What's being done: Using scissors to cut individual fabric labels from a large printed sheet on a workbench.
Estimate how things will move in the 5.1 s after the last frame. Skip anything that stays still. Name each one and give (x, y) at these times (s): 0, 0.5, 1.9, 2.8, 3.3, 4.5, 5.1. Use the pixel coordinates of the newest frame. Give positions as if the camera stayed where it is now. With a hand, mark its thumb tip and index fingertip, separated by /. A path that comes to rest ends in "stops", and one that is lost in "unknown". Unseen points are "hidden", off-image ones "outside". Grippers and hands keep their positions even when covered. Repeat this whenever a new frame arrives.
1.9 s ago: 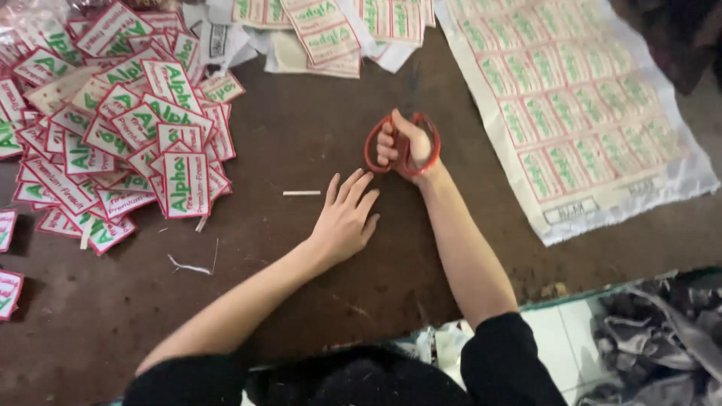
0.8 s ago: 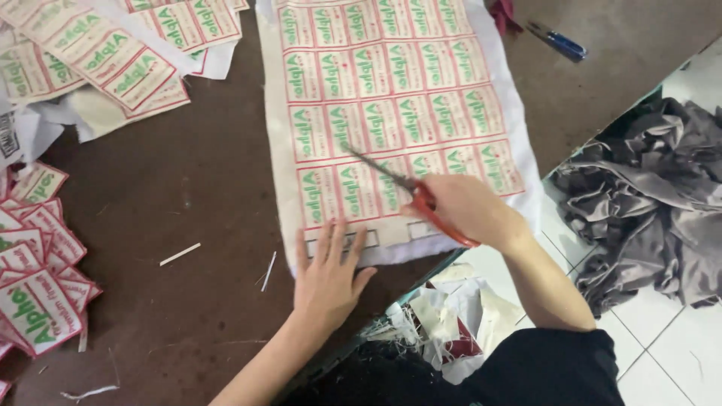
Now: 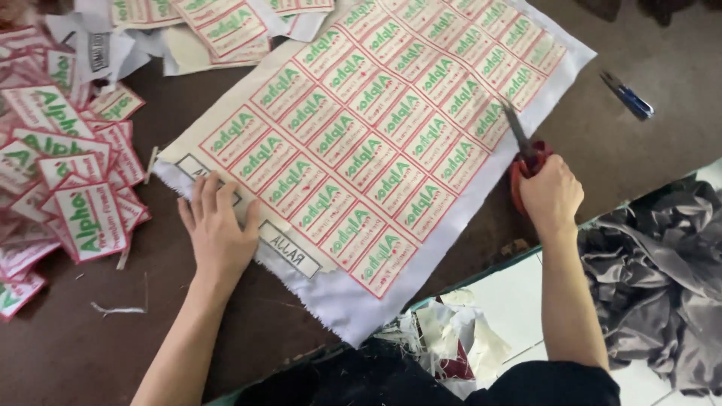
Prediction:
large printed label sheet: (384, 141) (385, 137) (401, 129) stops

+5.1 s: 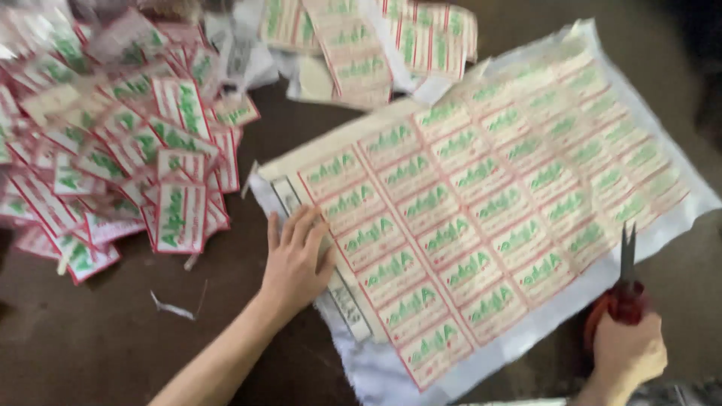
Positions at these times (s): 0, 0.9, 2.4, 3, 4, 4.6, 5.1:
red-handled scissors: (626, 291) outside outside outside (511, 401) (500, 401) (495, 393)
large printed label sheet: (485, 209) (466, 286) (461, 278) (450, 284) (449, 278) (453, 276) (453, 273)
left hand: (329, 248)/(326, 226) (438, 365)/(428, 294) (450, 374)/(445, 375) (451, 375)/(445, 376) (452, 377)/(448, 376) (448, 372)/(445, 367) (445, 374)/(445, 367)
right hand: (608, 299)/(635, 317) outside outside outside outside/(525, 395) (503, 399)/outside (504, 389)/outside

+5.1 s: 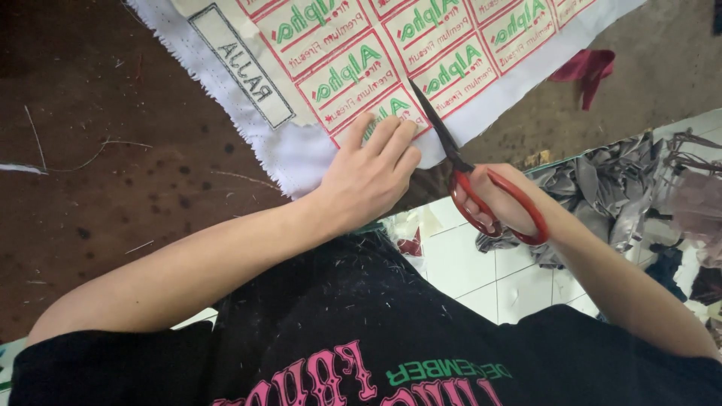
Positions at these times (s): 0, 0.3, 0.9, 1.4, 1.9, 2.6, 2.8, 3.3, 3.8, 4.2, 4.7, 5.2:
red-handled scissors: (460, 167) (458, 164) (462, 157) (452, 150) (445, 131) (440, 123) (431, 110) (422, 107) (411, 89) (408, 83) (403, 78) (386, 61)
large printed label sheet: (400, 51) (401, 50) (411, 46) (417, 21) (399, 10) (405, 4) (403, 1) (411, 0) outside outside outside outside
left hand: (406, 159)/(405, 151) (407, 159)/(405, 152) (413, 166)/(407, 161) (377, 163)/(401, 106) (375, 167)/(399, 105) (382, 172)/(402, 107) (382, 178)/(406, 113) (366, 118)/(314, 17) (363, 123)/(311, 20) stops
right hand: (472, 159)/(464, 206) (476, 159)/(462, 206) (470, 140)/(454, 193) (470, 145)/(456, 192) (462, 112)/(442, 172) (450, 100)/(436, 166) (449, 83)/(434, 161) (426, 99)/(412, 173) (421, 70)/(431, 155) (429, 69)/(393, 156) (423, 64)/(387, 146) (399, 36)/(407, 132)

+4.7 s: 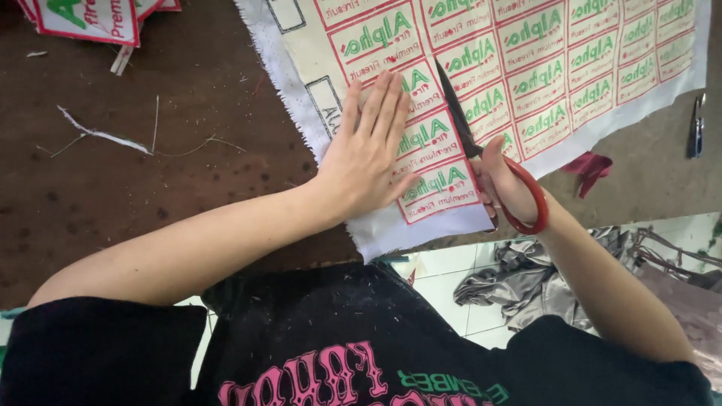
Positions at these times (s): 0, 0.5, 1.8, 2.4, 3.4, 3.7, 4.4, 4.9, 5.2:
red-handled scissors: (473, 151) (468, 139) (464, 128) (454, 104) (438, 74) (438, 70) (424, 44) (415, 31) (413, 14)
large printed label sheet: (479, 79) (483, 71) (495, 66) (489, 55) (485, 48) (488, 46) (496, 37) (496, 26) (504, 16)
left hand: (427, 177)/(410, 92) (426, 176)/(410, 91) (423, 105)/outside (413, 107)/outside (412, 115)/outside (409, 69)/outside (401, 70)/outside stops
right hand: (497, 148)/(440, 198) (489, 127)/(467, 192) (482, 115)/(461, 181) (471, 83)/(468, 152) (454, 43)/(452, 124) (457, 41)/(457, 121) (443, 4)/(444, 99) outside/(438, 80) outside/(431, 72)

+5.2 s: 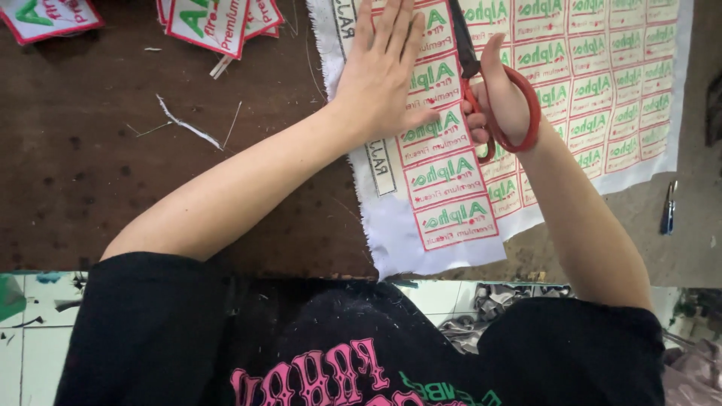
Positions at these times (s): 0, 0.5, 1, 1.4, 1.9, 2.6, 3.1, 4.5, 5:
red-handled scissors: (470, 70) (467, 62) (465, 47) (468, 32) (473, 24) outside outside (559, 121) (554, 120)
large printed label sheet: (536, 85) (534, 86) (525, 80) (571, 80) (660, 75) (718, 74) outside (638, 143) outside
single-column label strip: hidden hidden hidden hidden hidden hidden hidden (396, 165) (524, 4)
left hand: (441, 114)/(422, 12) (440, 113)/(423, 12) (439, 113)/(423, 11) (440, 111)/(424, 11) (440, 112)/(423, 11) (439, 109)/(423, 12) (440, 113)/(423, 13) (433, 161)/(453, 148) outside
right hand: (496, 34)/(475, 117) (491, 33)/(469, 105) (487, 14)/(470, 91) outside/(471, 75) outside/(472, 64) outside/(468, 38) outside/(466, 24) (535, 112)/(561, 141) (527, 122)/(562, 138)

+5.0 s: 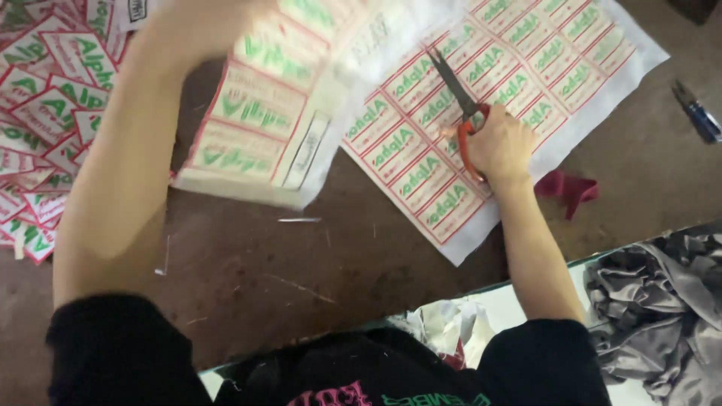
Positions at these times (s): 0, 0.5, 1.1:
red-handled scissors: (472, 113) (476, 110) (510, 207)
large printed label sheet: (491, 96) (491, 96) (406, 171)
single-column label strip: (299, 79) outside hidden
left hand: (253, 21)/outside outside (376, 236)/(372, 178)
right hand: (443, 128)/(494, 122) (458, 114)/(493, 122) (491, 218)/(520, 229)

